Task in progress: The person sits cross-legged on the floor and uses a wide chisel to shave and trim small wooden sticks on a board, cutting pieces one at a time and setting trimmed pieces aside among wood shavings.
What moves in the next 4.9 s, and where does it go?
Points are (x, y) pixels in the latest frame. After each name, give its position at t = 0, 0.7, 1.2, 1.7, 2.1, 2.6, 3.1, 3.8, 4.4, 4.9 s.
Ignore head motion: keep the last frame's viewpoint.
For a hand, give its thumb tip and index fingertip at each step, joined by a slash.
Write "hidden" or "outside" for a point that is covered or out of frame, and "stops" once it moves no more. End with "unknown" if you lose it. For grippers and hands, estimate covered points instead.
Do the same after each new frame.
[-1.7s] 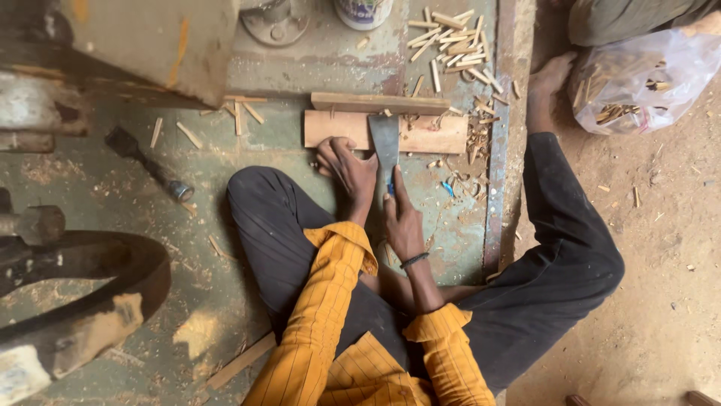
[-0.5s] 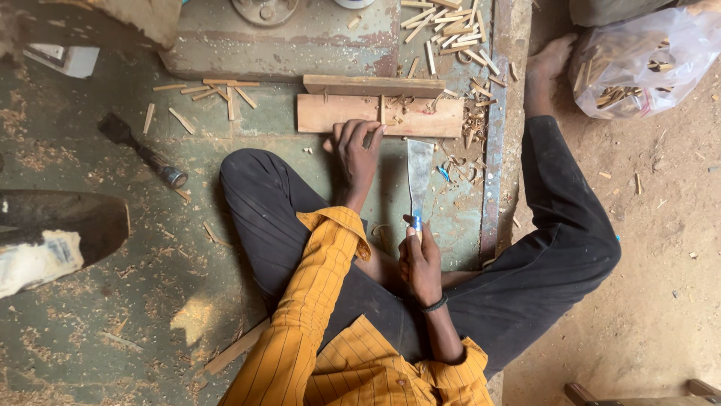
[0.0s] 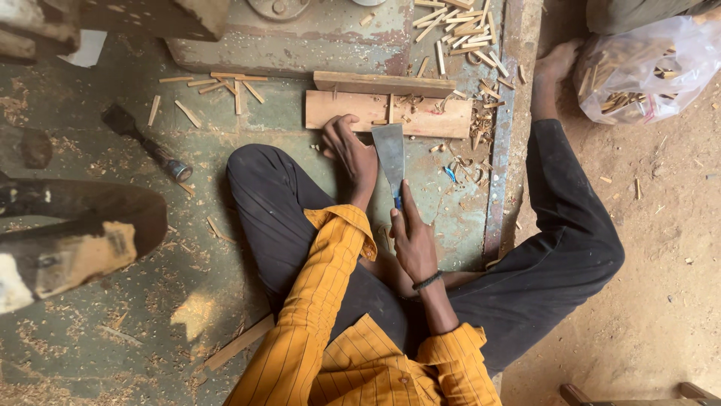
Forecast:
wide chisel with blue-banded handle: (392, 167) (391, 138) (392, 165) (394, 162) (394, 149) (393, 149) (391, 158) (388, 136) (478, 211) (516, 197)
small wooden stick: (391, 108) (391, 108) (391, 108) (391, 108) (391, 108) (391, 108) (391, 108) hidden hidden (327, 117)
left hand: (379, 132)/(355, 121) (382, 135)/(350, 120) (377, 130)/(350, 119) (382, 132)/(351, 122) (383, 132)/(351, 121) (384, 135)/(352, 121) (379, 128)/(351, 119) (380, 135)/(357, 120) (388, 111)/(388, 97) (332, 120)/(320, 105)
right hand: (394, 211)/(409, 181) (392, 185)/(405, 158) (394, 206)/(408, 180) (396, 201)/(411, 174) (397, 188)/(410, 162) (396, 185)/(410, 159) (394, 195)/(407, 169) (389, 176)/(403, 150) (443, 248)/(441, 246) (474, 244)/(474, 238)

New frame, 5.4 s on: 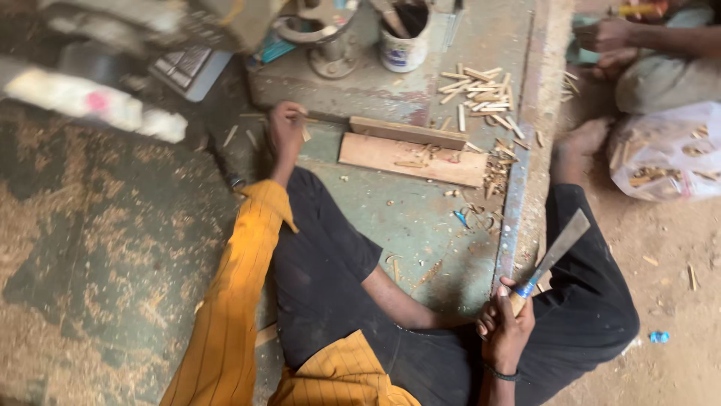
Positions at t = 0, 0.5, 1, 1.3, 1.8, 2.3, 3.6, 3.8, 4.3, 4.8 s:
wide chisel with blue-banded handle: (552, 255) (538, 255) (530, 255) (527, 248) (528, 248) (502, 236) (411, 204) (411, 198) (408, 178) (409, 203)
small wooden stick: hidden hidden hidden (417, 129) (408, 155) stops
left hand: (307, 104)/(307, 99) (476, 110)/(479, 112) (482, 100)/(482, 95) (418, 132)/(418, 123) (412, 155)/(408, 154) (414, 177)/(391, 145) (400, 168)/(372, 150) (405, 169)/(373, 150) (410, 170)/(372, 151) (404, 167)/(371, 149)
right hand: (502, 289)/(504, 280) (494, 291)/(493, 281) (506, 288)/(489, 279) (503, 284)/(487, 275) (502, 285)/(490, 277) (472, 277)/(473, 274) (410, 241)/(421, 215) (410, 238)/(421, 211) (406, 213)/(418, 186) (409, 240)/(422, 214)

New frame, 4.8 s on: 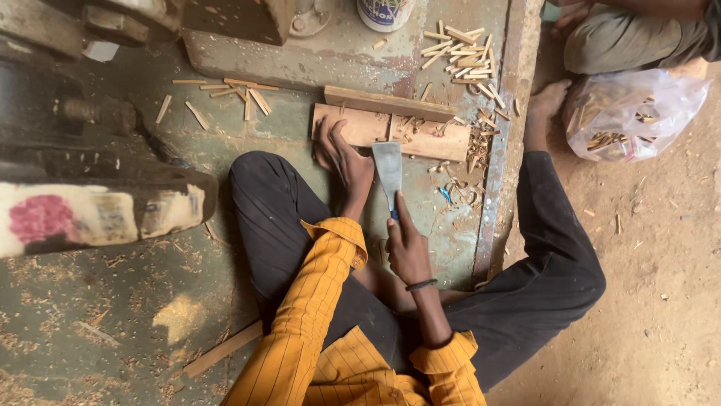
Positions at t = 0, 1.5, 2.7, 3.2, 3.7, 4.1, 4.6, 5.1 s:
wide chisel with blue-banded handle: (390, 180) (388, 166) (401, 159) (473, 211) (507, 206) (519, 205) (497, 205) (498, 213)
small wooden stick: (390, 127) (390, 127) hidden hidden (433, 230) (431, 231) (426, 239) (429, 253)
left hand: (379, 139)/(343, 122) (382, 141)/(343, 121) (386, 146)/(348, 119) (388, 156)/(386, 146) (418, 224)/(424, 215) (410, 235)/(409, 225) (412, 244)/(414, 238) (418, 259)/(428, 243)
right hand: (392, 221)/(403, 191) (389, 197)/(399, 169) (402, 203)/(405, 186) (433, 250)/(435, 248) (445, 246)/(457, 229) (454, 241)/(468, 226) (433, 245)/(452, 230) (444, 248)/(460, 235)

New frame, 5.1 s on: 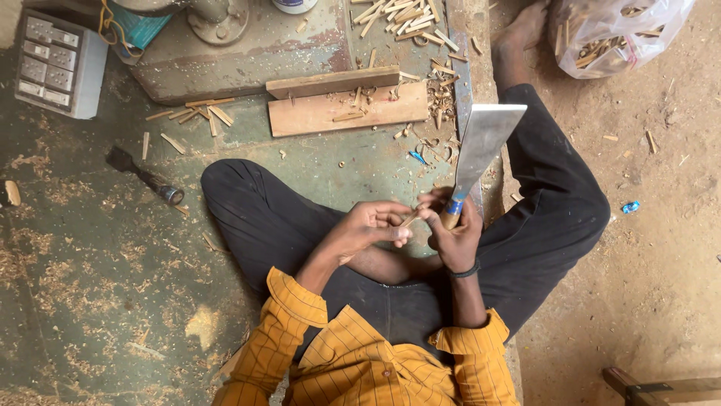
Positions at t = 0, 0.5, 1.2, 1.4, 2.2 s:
wide chisel with blue-banded handle: (473, 161) (421, 206) (552, 148) (490, 165) (402, 205)
small wooden stick: (410, 220) (391, 191) (390, 203) (378, 184) (369, 185)
left hand: (401, 228)/(411, 210) (392, 190)/(395, 178) (388, 215)/(390, 204) (376, 200)/(375, 186) (376, 197)/(377, 184)
right hand: (425, 211)/(440, 194) (412, 256)/(419, 249) (480, 190)/(484, 187) (454, 215)/(468, 188) (398, 256)/(399, 243)

